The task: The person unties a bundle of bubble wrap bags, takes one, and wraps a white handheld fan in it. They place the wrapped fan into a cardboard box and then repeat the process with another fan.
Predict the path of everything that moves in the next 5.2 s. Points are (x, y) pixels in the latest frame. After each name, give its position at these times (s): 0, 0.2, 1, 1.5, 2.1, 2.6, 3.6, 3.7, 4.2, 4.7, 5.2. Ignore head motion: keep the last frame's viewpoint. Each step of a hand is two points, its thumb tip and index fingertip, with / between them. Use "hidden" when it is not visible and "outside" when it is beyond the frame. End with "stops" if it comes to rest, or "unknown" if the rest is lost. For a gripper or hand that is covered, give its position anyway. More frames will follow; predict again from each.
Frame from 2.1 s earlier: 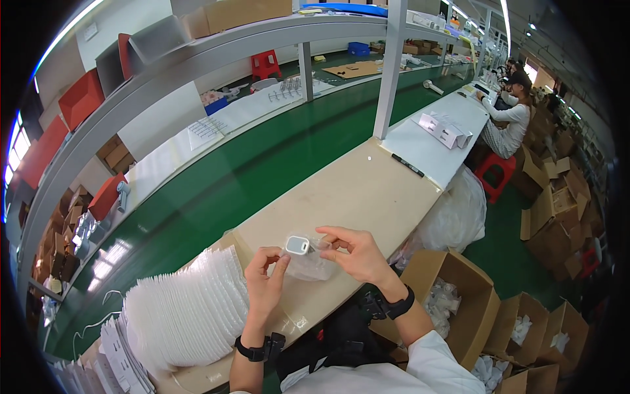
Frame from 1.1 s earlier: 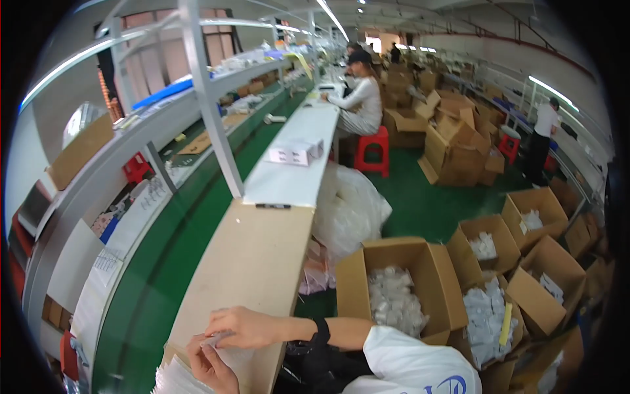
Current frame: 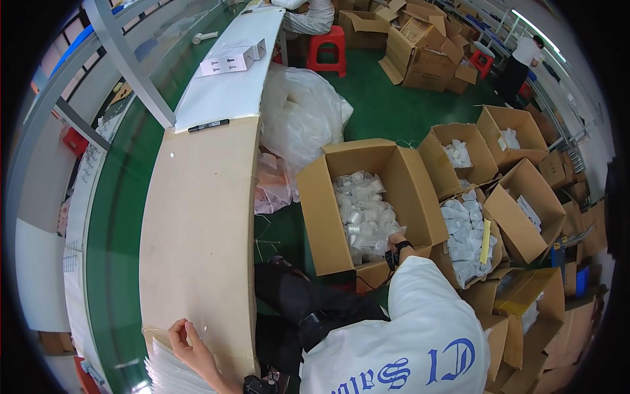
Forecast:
left hand: (186, 323)/(184, 320) (188, 324)/(186, 321) (192, 345)/(184, 342) (188, 343)/(184, 342) (187, 327)/(190, 326) (183, 330)/(185, 329) unknown
right hand: (388, 241)/(389, 240) (387, 241)/(389, 237) (186, 247)/(185, 247) (155, 248)/(156, 249) (148, 240)/(148, 243) (148, 230)/(149, 235) (141, 222)/(150, 226) (137, 225)/(148, 229) (143, 331)/(154, 324) (135, 314)/(145, 315) (135, 300)/(142, 302)

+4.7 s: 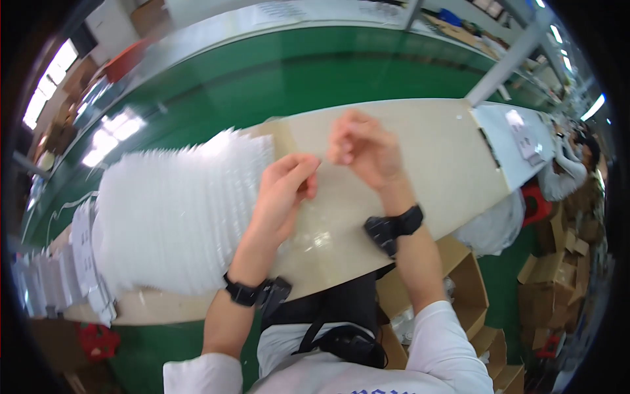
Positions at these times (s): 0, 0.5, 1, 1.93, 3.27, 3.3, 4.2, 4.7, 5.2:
left hand: (316, 160)/(320, 165) (255, 132)/(263, 139) (251, 138)/(255, 145) (256, 140)/(264, 141) (269, 138)/(270, 144) (271, 137)/(272, 143) (281, 143)/(278, 150) (291, 149)/(287, 156) (293, 165)/(294, 157)
right hand: (352, 121)/(351, 136) (355, 116)/(353, 126) (360, 117)/(358, 124) (430, 176)/(427, 174) (416, 180)/(415, 178) (417, 180)/(416, 179) unknown

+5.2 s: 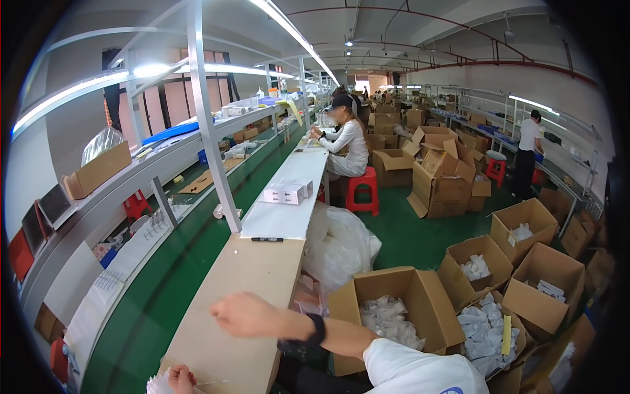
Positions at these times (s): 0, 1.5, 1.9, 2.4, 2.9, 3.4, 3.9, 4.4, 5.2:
bubble wrap bag: hidden hidden hidden hidden (158, 365) (169, 351) (190, 346) (193, 351) (190, 361)
left hand: (191, 374)/(187, 370) (192, 393)/(187, 388) (195, 393)/(191, 391) (178, 390)/(173, 384) (159, 382)/(147, 374) (165, 379)/(151, 370) (188, 371)/(184, 367) (193, 372)/(192, 367) (204, 371)/(198, 370)
right hand: (227, 319)/(227, 317) (229, 288)/(233, 291) (233, 285)/(237, 289) (227, 287)/(231, 290) (230, 287)/(234, 290) (231, 286)/(236, 290) (235, 283)/(236, 288) (215, 313)/(216, 321) (199, 351)/(210, 353)

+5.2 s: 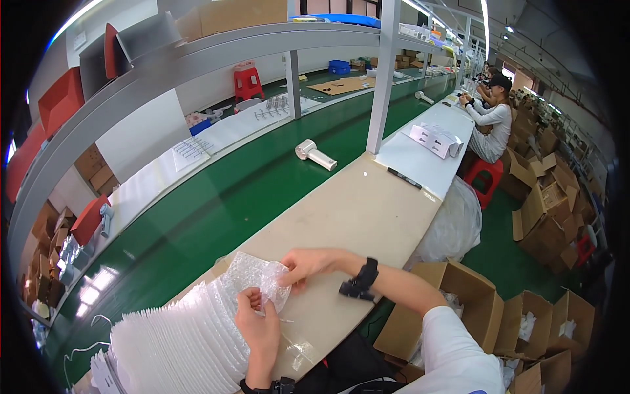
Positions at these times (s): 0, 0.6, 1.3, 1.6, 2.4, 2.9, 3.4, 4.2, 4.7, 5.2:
white handheld fan: (314, 155) (305, 158) (316, 289) (311, 288) (300, 281) (302, 287) (307, 293) (289, 299) (384, 314) (391, 343)
bubble wrap bag: (256, 279) (266, 281) (259, 279) (257, 283) (249, 277) (253, 282) (256, 279) (253, 274) (269, 272) (276, 298)
left hand: (268, 297)/(261, 294) (289, 301)/(284, 302) (285, 299)/(280, 300) (282, 297)/(279, 300) (283, 305)/(275, 281) (287, 305)/(276, 272) (304, 309)/(295, 276) (283, 303)/(280, 276) (285, 305)/(282, 290) (292, 312)/(292, 305)
right hand: (274, 271)/(283, 276) (319, 172)/(322, 160) (366, 275)/(350, 267) (360, 279)/(345, 268) (346, 272)/(336, 263) (348, 275)/(338, 264) (341, 281)/(332, 270) (321, 291)/(318, 278) (320, 294)/(320, 282) (299, 303)/(297, 285)

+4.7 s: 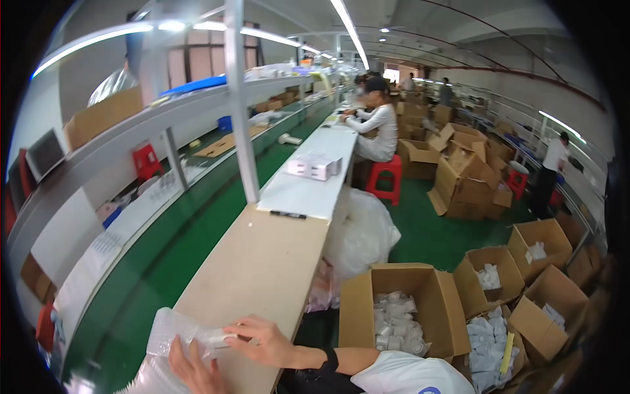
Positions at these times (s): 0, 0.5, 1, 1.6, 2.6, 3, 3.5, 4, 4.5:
white handheld fan: (212, 339) (204, 352) (209, 354) (223, 354) hidden hidden hidden hidden hidden
bubble wrap bag: (182, 333) (195, 353) (206, 356) (222, 357) hidden hidden hidden hidden hidden
bubble wrap bag: hidden hidden hidden hidden hidden hidden hidden (162, 356) (192, 342)
left hand: (208, 358)/(200, 346) (211, 362)/(208, 355) (187, 364)/(185, 357) (217, 359)/(205, 349) (217, 365)/(208, 358) (203, 377)/(193, 371) (207, 393)/(193, 386) (189, 377)/(180, 373) (198, 371)/(193, 363)
right hand: (231, 340)/(227, 330) (218, 353)/(211, 339) (221, 360)/(207, 341) (216, 343)/(214, 334) (407, 317)/(409, 317) (401, 320)/(405, 319) (343, 254)/(341, 252) (214, 290)/(216, 291) (226, 271)/(223, 271)

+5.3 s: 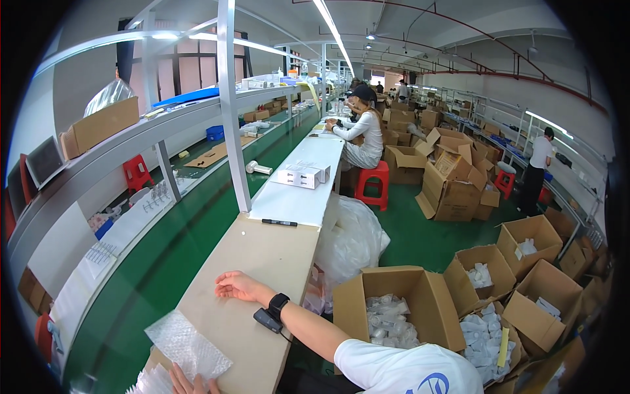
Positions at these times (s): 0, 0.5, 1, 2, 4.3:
left hand: (214, 382)/(196, 378) (211, 383)/(203, 378) (213, 380)/(208, 383) (214, 382)/(209, 385) (218, 390)/(213, 386)

